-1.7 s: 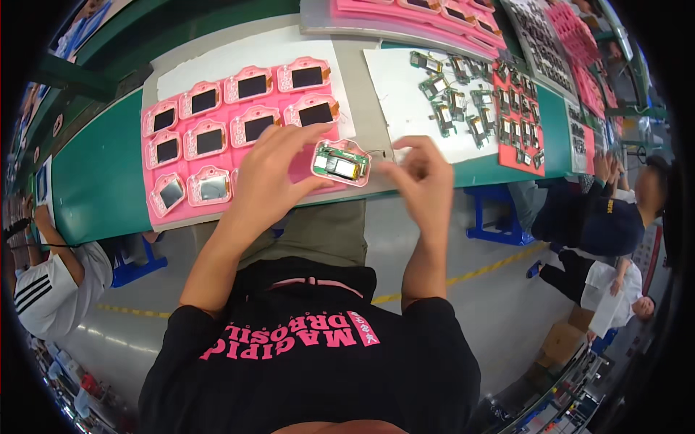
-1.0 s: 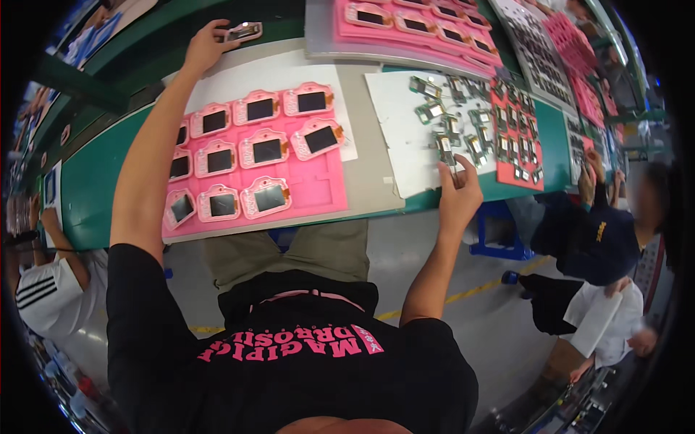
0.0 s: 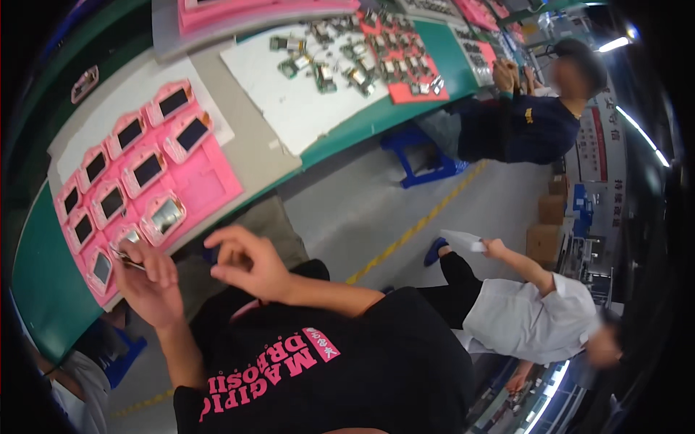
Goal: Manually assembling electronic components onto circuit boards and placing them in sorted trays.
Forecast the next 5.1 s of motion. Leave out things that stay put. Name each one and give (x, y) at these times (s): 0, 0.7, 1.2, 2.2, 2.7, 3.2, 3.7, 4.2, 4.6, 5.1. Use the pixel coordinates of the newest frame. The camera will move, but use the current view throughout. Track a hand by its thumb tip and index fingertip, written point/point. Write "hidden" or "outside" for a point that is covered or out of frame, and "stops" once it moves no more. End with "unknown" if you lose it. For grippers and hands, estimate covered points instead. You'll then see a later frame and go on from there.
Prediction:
pink casing with screen: (164, 217) (164, 217) (164, 217) (164, 217) (164, 217) (163, 213) (161, 213) (167, 213) (170, 192) (151, 215)
green circuit board with battery: (130, 258) (138, 216) (153, 188) (149, 196) (136, 204) (144, 231) (144, 230) (155, 225) (159, 193) (141, 215)
metal tweezers: hidden (239, 205) (224, 229) (213, 238) (202, 226) (202, 232) (203, 231) (201, 238) (242, 209) (218, 202)
left hand: (118, 250)/(133, 249) (162, 221)/(171, 228) (179, 202)/(167, 189) (179, 205)/(164, 196) (170, 220)/(159, 206) (176, 242)/(178, 229) (180, 241)/(181, 231) (185, 238)/(183, 240) (172, 213)/(178, 203) (150, 213)/(164, 190)
right hand: (218, 275)/(209, 240) (243, 214)/(229, 217) (217, 220)/(209, 234) (203, 226)/(201, 244) (206, 228)/(201, 245) (211, 241)/(199, 240) (213, 238)/(202, 233) (212, 246)/(200, 241) (247, 226)/(233, 213) (201, 220)/(165, 209)

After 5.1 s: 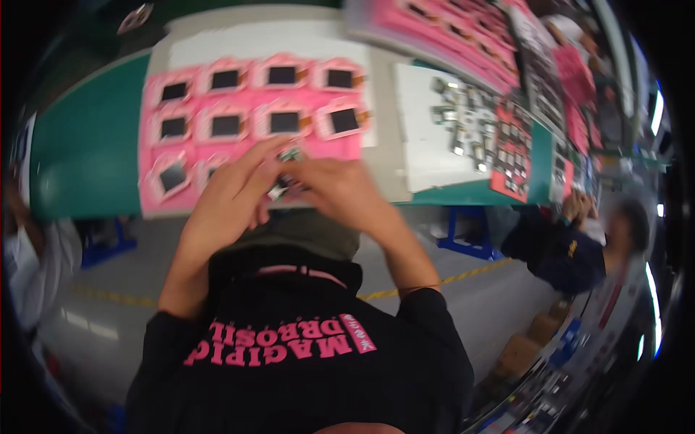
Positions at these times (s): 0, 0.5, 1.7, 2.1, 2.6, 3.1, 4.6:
pink casing with screen: (287, 174) (276, 167) outside outside outside outside outside
green circuit board with battery: (287, 171) (262, 170) outside outside outside outside outside
green circuit board with battery: (458, 139) (458, 139) (458, 139) (458, 139) (458, 139) (457, 135) (296, 199)
metal tweezers: (327, 189) (311, 170) (339, 182) hidden hidden hidden hidden
left hand: (271, 164)/(288, 149) (280, 185)/(275, 143) (221, 12)/outside (207, 5)/outside outside (244, 240)/(266, 212) (304, 195)/(320, 194)
right hand: (306, 196)/(282, 168) (315, 174)/(294, 150) (331, 181)/(331, 171) (385, 157)/(389, 149) (433, 138)/(458, 138) (447, 141)/(457, 145) (364, 226)/(364, 210)

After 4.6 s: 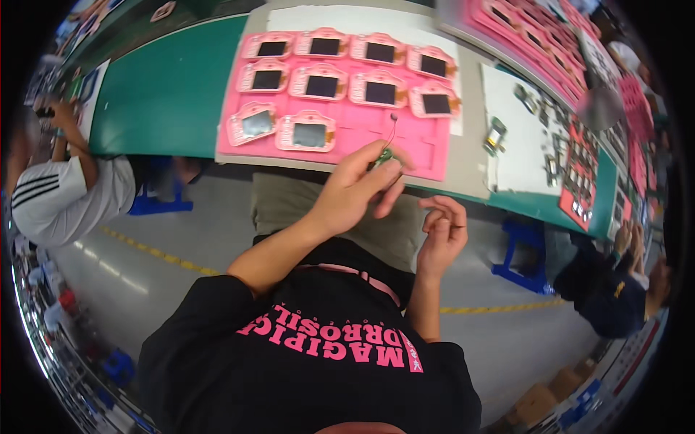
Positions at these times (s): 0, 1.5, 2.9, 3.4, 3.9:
green circuit board with battery: (383, 159) (302, 122) (295, 149) stops
left hand: (389, 164)/(404, 167) (312, 139)/(308, 121) (307, 157)/(311, 157) (308, 157)/(315, 154) (312, 158)/(315, 156)
right hand: (438, 215)/(441, 199) (327, 174)/(316, 187) (332, 186)/(324, 171) (332, 186)/(324, 173) (331, 190)/(324, 179)

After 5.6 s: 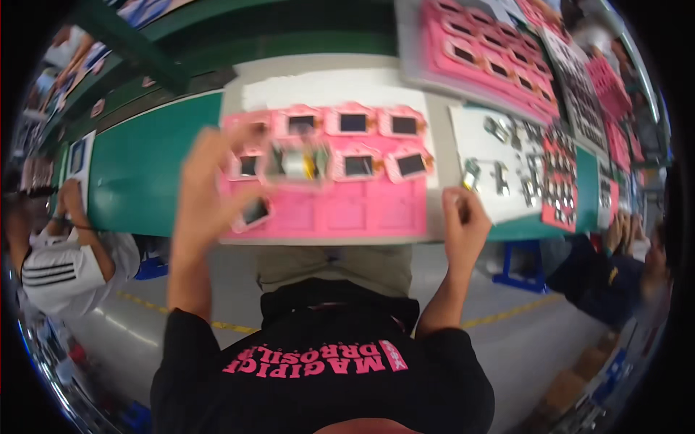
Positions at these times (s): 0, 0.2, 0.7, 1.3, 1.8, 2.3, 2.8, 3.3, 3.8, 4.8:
pink casing with screen: (298, 164) (309, 35) (284, 40) (284, 40) (284, 40) (284, 40) (284, 40) hidden hidden hidden
pink casing with screen: (252, 213) (252, 213) (252, 213) (252, 213) (252, 213) (264, 210) (294, 217) (298, 214) (301, 212) (289, 218)
green circuit board with battery: (298, 164) (309, 33) (283, 39) (283, 39) (283, 39) (283, 39) (283, 39) hidden hidden hidden
green circuit board with battery: (470, 174) (470, 174) (467, 189) (316, 259) (307, 289) (299, 312) (264, 244) (303, 213) (284, 208) (269, 235)
metal tweezers: hidden hidden (477, 204) (337, 255) (328, 255) (305, 206) (324, 222) (344, 240) (321, 255) (309, 242)
left hand: (270, 190)/(260, 122) (295, 49)/(296, 12) (315, 138)/(325, 121) (315, 272)/(320, 238) (306, 302)/(318, 284) (292, 300)/(313, 297) (276, 255)/(280, 257) (312, 217)/(302, 207) (305, 215)/(298, 190) (280, 238)/(286, 226)
right hand: (444, 197)/(449, 189) (469, 196)/(481, 182) (451, 209)/(477, 172) (331, 282)/(314, 240) (310, 270)/(303, 257) (299, 210)/(292, 198) (343, 232)/(340, 223) (344, 243)/(334, 246) (316, 244)/(309, 253) (310, 251)/(298, 250)

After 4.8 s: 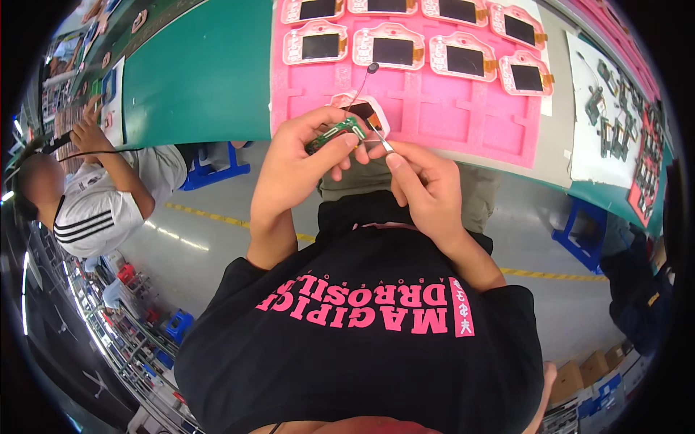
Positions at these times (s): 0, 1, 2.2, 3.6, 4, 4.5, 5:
pink casing with screen: (364, 115) (368, 119) (366, 115) (383, 123) outside outside outside
green circuit board with battery: (336, 136) (338, 137) (357, 117) (383, 125) outside outside outside
green circuit board with battery: hidden hidden (595, 131) (595, 131) (591, 132) (608, 149) (430, 122)
metal tweezers: (389, 150) hidden (408, 121) hidden hidden hidden hidden
left hand: (350, 141)/(359, 126) (361, 139)/(368, 133) (340, 114)/(362, 97) (365, 144)/(352, 90) outside (452, 35)/(454, 18) (419, 128)/(426, 116)

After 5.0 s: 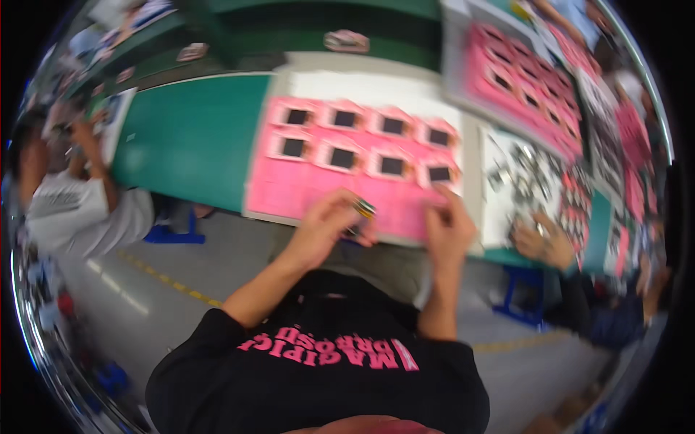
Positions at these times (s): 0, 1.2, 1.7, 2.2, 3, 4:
pink casing with screen: (440, 174) (440, 174) (440, 174) (440, 174) (410, 216) (407, 218)
green circuit board with battery: (363, 210) (423, 208) (418, 210) (408, 204) (395, 216) (391, 220)
metal tweezers: hidden (432, 256) (411, 269) (400, 263) (410, 238) (404, 235)
left hand: (356, 215)/(362, 208) (423, 225)/(415, 208) (409, 227)/(411, 209) (405, 217)/(407, 199) (398, 230)/(398, 207) (392, 237)/(395, 215)
right hand: (428, 216)/(431, 197) (438, 250)/(428, 248) (416, 259)/(407, 260) (403, 254)/(394, 254) (410, 246)/(403, 244) (405, 250)/(404, 250)

